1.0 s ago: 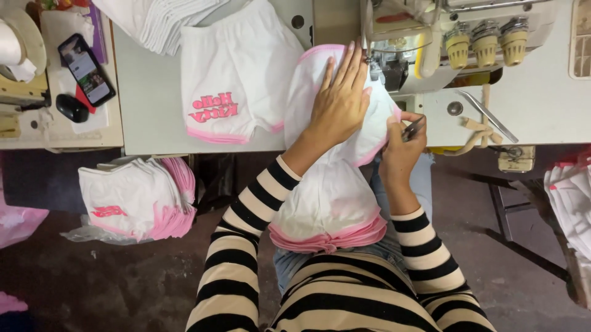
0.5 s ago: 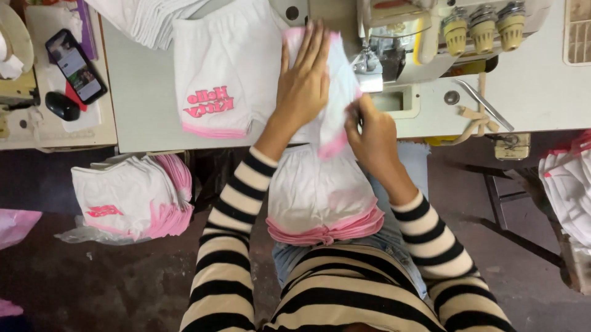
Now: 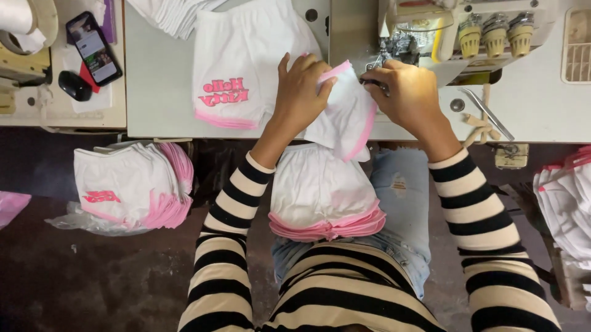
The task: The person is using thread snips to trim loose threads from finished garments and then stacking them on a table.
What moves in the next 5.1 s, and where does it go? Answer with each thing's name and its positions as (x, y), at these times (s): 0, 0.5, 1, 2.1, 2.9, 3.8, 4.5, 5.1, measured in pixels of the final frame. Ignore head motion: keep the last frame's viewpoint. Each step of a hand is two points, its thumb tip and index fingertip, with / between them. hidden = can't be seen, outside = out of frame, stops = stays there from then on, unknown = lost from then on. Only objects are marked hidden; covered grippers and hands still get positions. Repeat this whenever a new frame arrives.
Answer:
dark metal thread snips: (374, 84) (397, 94) (305, 111) (351, 168) (354, 161) (442, 131) (432, 115) (426, 100)
white shorts with pink trim: (342, 111) (283, 153) (234, 91) hidden (259, 44) stops
white shorts with pink trim: (325, 190) (325, 190) (325, 190) (323, 193) (321, 184) (359, 141) (365, 101) (354, 98)
left hand: (331, 79)/(328, 77) (252, 131)/(250, 101) (192, 121)/(199, 112) (300, 179)/(306, 177) (303, 162)/(299, 159) (400, 84)/(383, 75) (372, 80)/(378, 61) (375, 39)/(380, 37)
right hand: (369, 85)/(365, 78) (366, 111)/(364, 106) (299, 108)/(282, 104) (346, 179)/(345, 176) (339, 170)/(341, 164) (407, 122)/(419, 126) (406, 106)/(409, 107) (402, 93)/(405, 93)

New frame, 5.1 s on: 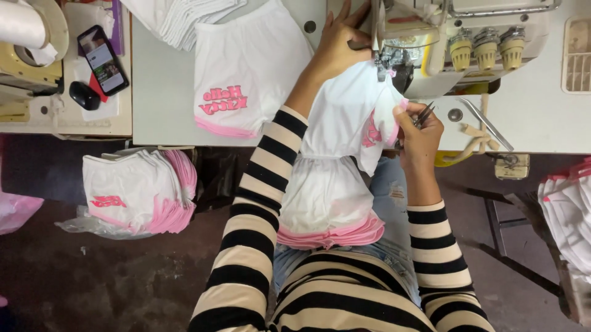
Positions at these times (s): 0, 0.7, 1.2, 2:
dark metal thread snips: (422, 115) (421, 113) (422, 115) (407, 112)
white shorts with pink trim: (351, 113) (349, 112) (330, 100) (338, 49)
left hand: (372, 54)/(377, 53) (387, 91)/(384, 93) (262, 87)/(241, 53) (316, 97)/(345, 71)
right hand: (398, 108)/(402, 108) (400, 102)/(394, 109) (404, 105)/(403, 110) (383, 96)/(395, 118)

